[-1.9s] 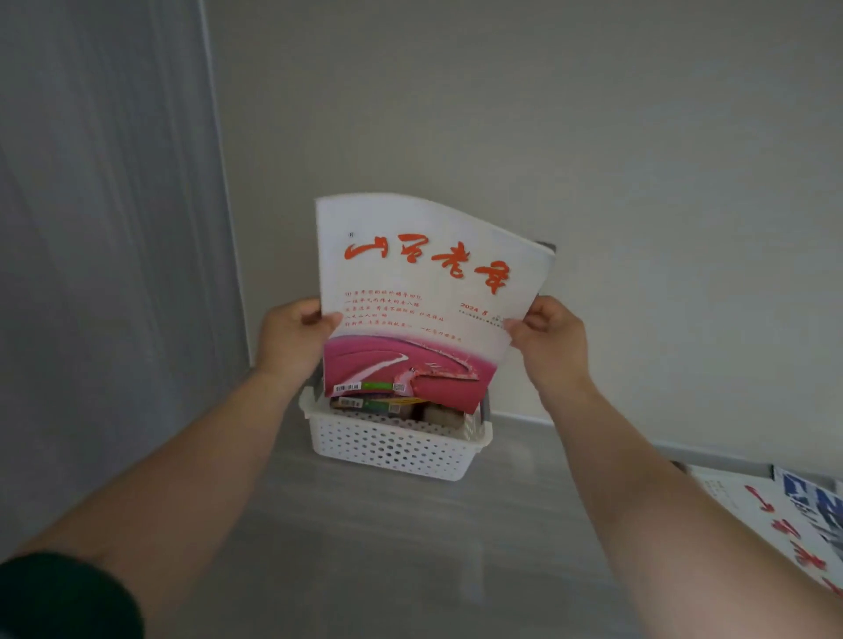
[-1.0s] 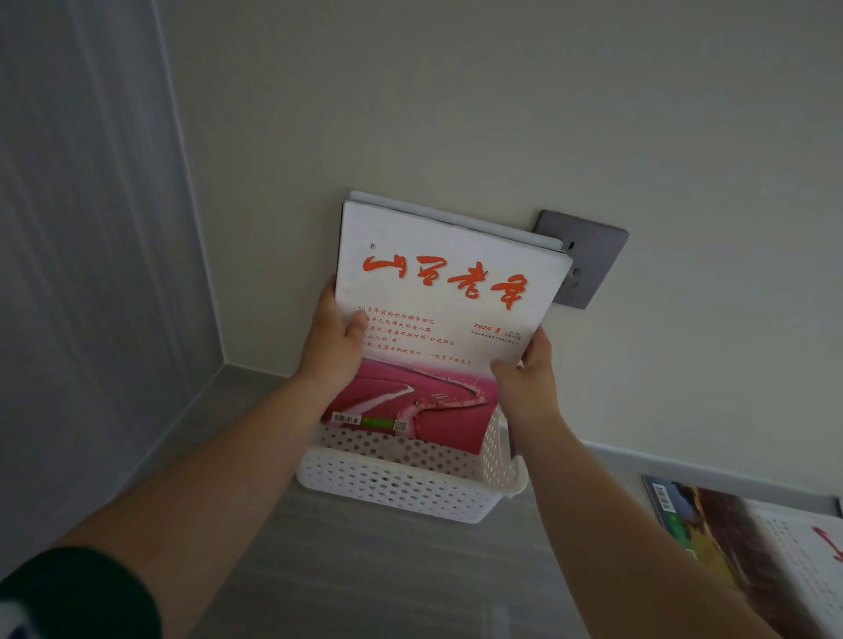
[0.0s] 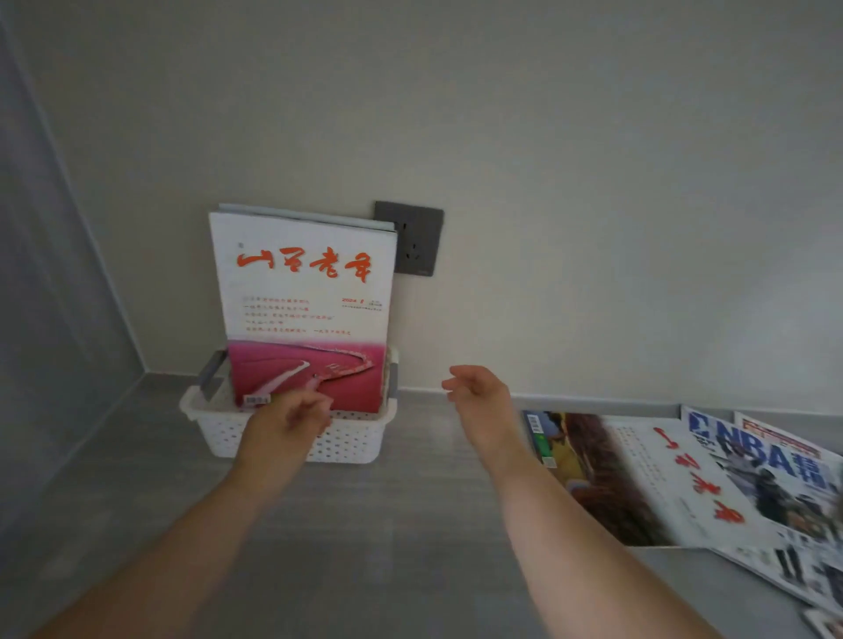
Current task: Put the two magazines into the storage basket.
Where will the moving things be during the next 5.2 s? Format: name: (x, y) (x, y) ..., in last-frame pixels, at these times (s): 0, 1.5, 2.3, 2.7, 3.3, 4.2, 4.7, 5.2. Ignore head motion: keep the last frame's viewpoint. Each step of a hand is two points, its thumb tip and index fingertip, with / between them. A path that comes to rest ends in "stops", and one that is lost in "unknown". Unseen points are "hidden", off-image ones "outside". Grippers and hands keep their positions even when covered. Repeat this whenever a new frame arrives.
white and brown magazine with red calligraphy: (639, 478) (615, 469) (677, 635) outside (529, 449) (313, 283) (324, 321) (327, 316)
left hand: (331, 402)/(340, 415) (651, 546)/(652, 532) (728, 632)/(670, 543) (672, 582)/(649, 563) (479, 470)/(474, 446) (217, 314)/(212, 313) (235, 343)/(232, 342) (252, 314)/(244, 277)
right hand: (457, 390)/(447, 374) outside outside outside (673, 449)/(656, 430) (383, 249)/(382, 239) (387, 303)/(380, 294) (363, 322)/(376, 276)

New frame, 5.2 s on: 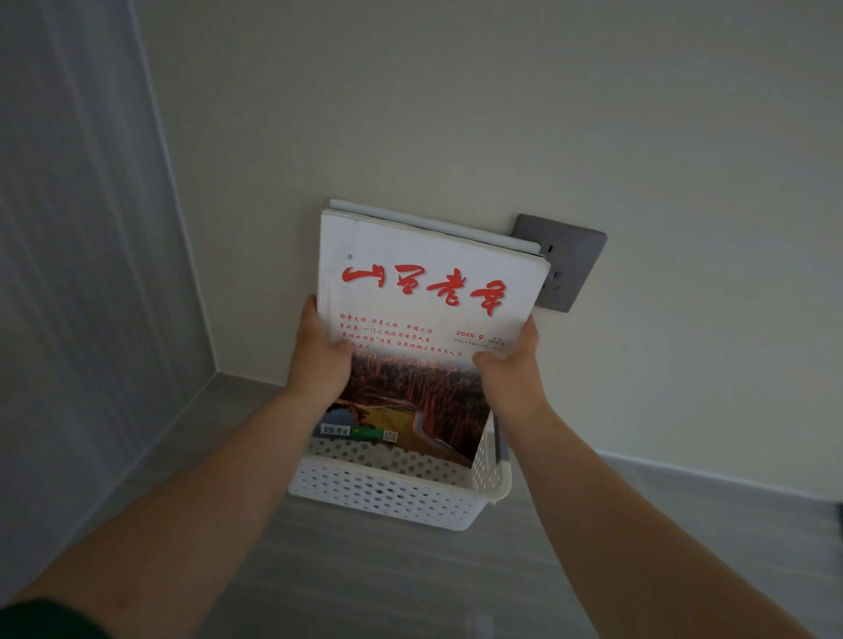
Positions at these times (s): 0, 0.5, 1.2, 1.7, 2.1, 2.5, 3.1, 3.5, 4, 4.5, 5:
white and brown magazine with red calligraphy: (419, 337) (397, 334) stops
white and brown magazine with red calligraphy: outside outside outside outside outside outside outside outside outside (621, 531) (466, 272)
left hand: (348, 334)/(343, 289) (364, 380)/(335, 332) outside outside outside outside outside outside outside (485, 491)/(489, 479) (337, 290)/(331, 277)
right hand: (479, 362)/(499, 306) (530, 404)/(538, 365) outside outside outside outside outside outside outside (756, 564)/(708, 477) (569, 289)/(557, 245)

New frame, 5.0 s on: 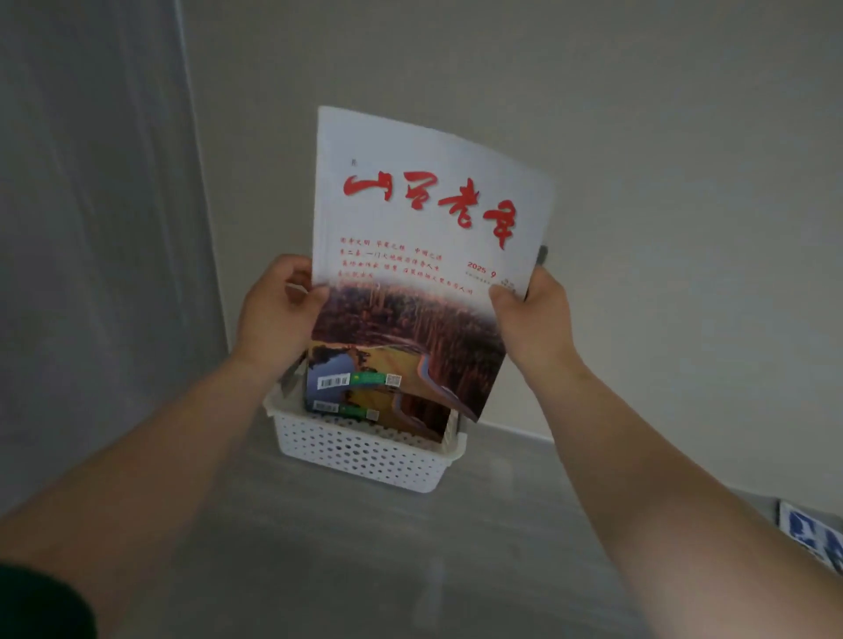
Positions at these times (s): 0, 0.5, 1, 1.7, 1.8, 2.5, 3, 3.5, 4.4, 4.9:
white and brown magazine with red calligraphy: (419, 270) (395, 330) (395, 331) (384, 330) stops
white NBA magazine: (813, 534) (813, 534) (813, 534) (813, 534) (813, 534) (813, 534) outside outside outside (434, 428)
left hand: (325, 282)/(320, 271) (318, 340)/(315, 332) (335, 333)/(323, 299) (456, 440)/(451, 412) (516, 505)/(515, 483) outside outside/(766, 603) outside outside (312, 399)/(319, 371)
right hand: (497, 286)/(493, 254) (450, 343)/(450, 324) (431, 353)/(454, 323) (582, 461)/(572, 438) (668, 526)/(646, 507) outside outside outside outside (511, 434)/(512, 419)

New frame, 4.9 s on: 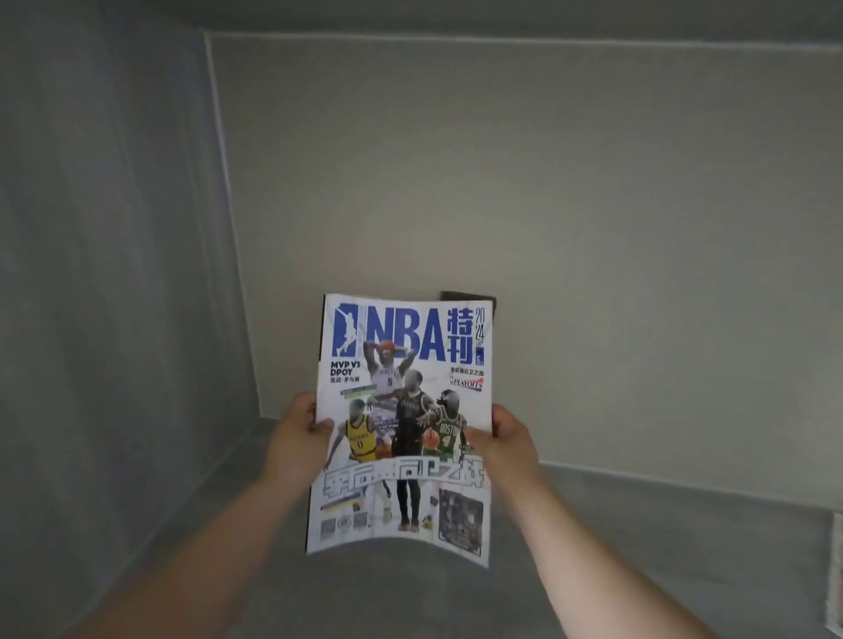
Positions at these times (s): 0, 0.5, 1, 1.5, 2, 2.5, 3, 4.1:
white NBA magazine: (403, 424) (382, 352) (381, 380) (390, 382) stops
left hand: (322, 419)/(327, 400) (308, 356)/(311, 351) (313, 379)/(316, 372) (338, 378)/(326, 347) (358, 427)/(360, 406) outside outside outside
right hand: (463, 429)/(458, 415) (434, 376)/(429, 355) (427, 397)/(420, 381) (427, 394)/(445, 358) (472, 443)/(471, 424) outside outside outside

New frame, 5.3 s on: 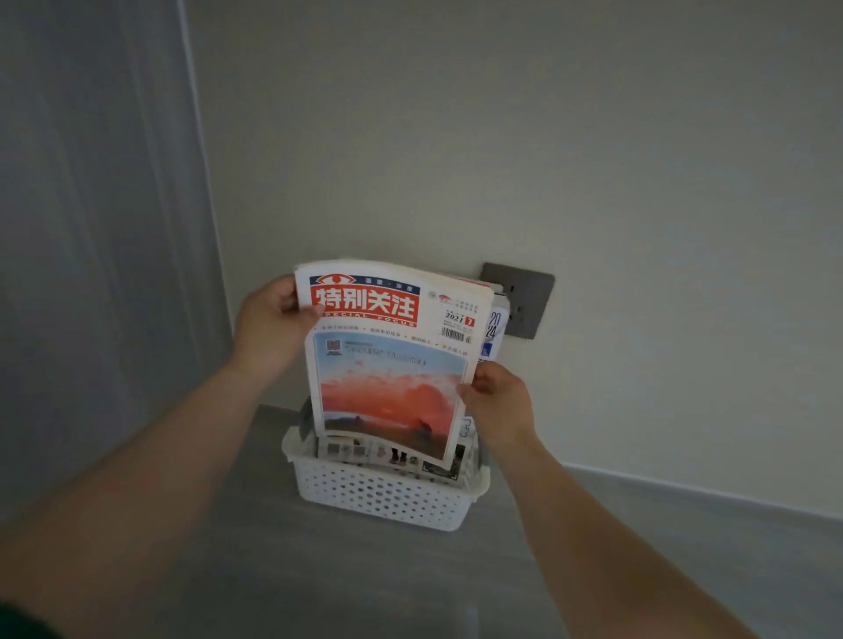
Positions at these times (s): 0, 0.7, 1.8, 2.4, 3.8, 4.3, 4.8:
Special Focus magazine with blue and red cover: (391, 362) (398, 392) (334, 344) stops
left hand: (324, 301)/(327, 279) (335, 332)/(325, 319) outside outside outside outside outside
right hand: (462, 386)/(453, 380) (453, 403)/(458, 382) outside outside outside outside outside

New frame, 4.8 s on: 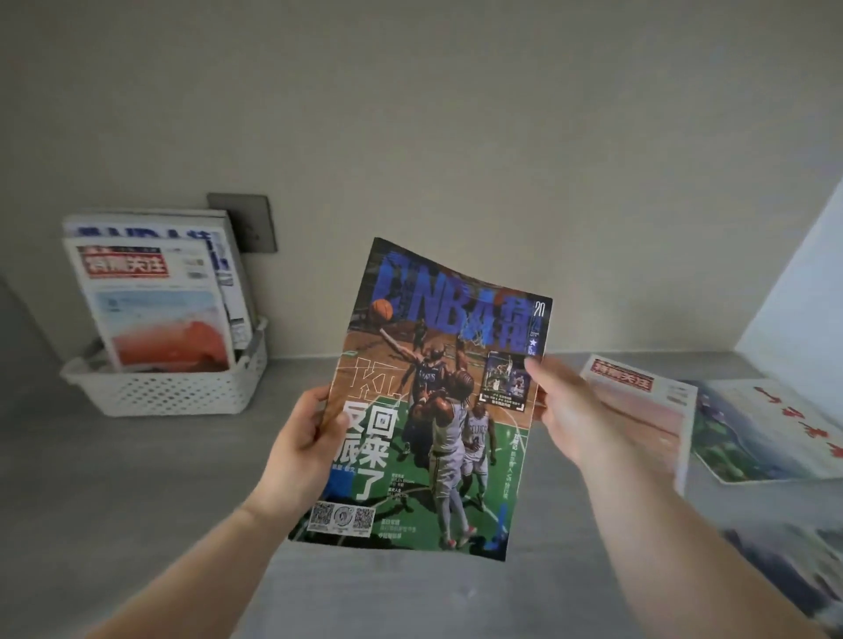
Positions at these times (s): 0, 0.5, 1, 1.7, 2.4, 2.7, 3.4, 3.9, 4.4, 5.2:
dark NBA magazine with green court: (428, 402) (185, 311) (128, 248) (177, 302) (178, 299) (175, 305) (175, 305) hidden hidden hidden
Special Focus magazine with orange field cover: (643, 419) (643, 419) (643, 419) (643, 419) (643, 419) (643, 419) (643, 419) (643, 419) (630, 420) (630, 408)
left hand: (348, 412)/(357, 393) (89, 351)/(84, 342) (47, 289)/(52, 285) (104, 328)/(89, 316) (119, 302)/(106, 276) (103, 312)/(96, 295) (390, 460)/(404, 460) (567, 483)/(561, 460) (603, 442)/(555, 411) (569, 414)/(571, 410)
right hand: (517, 362)/(505, 360) (256, 295)/(244, 285) (185, 239)/(177, 219) (220, 282)/(230, 265) (203, 296)/(210, 261) (226, 309)/(253, 272) (558, 455)/(553, 427) (729, 545)/(740, 510) (728, 547)/(736, 515) (735, 551)/(741, 518)

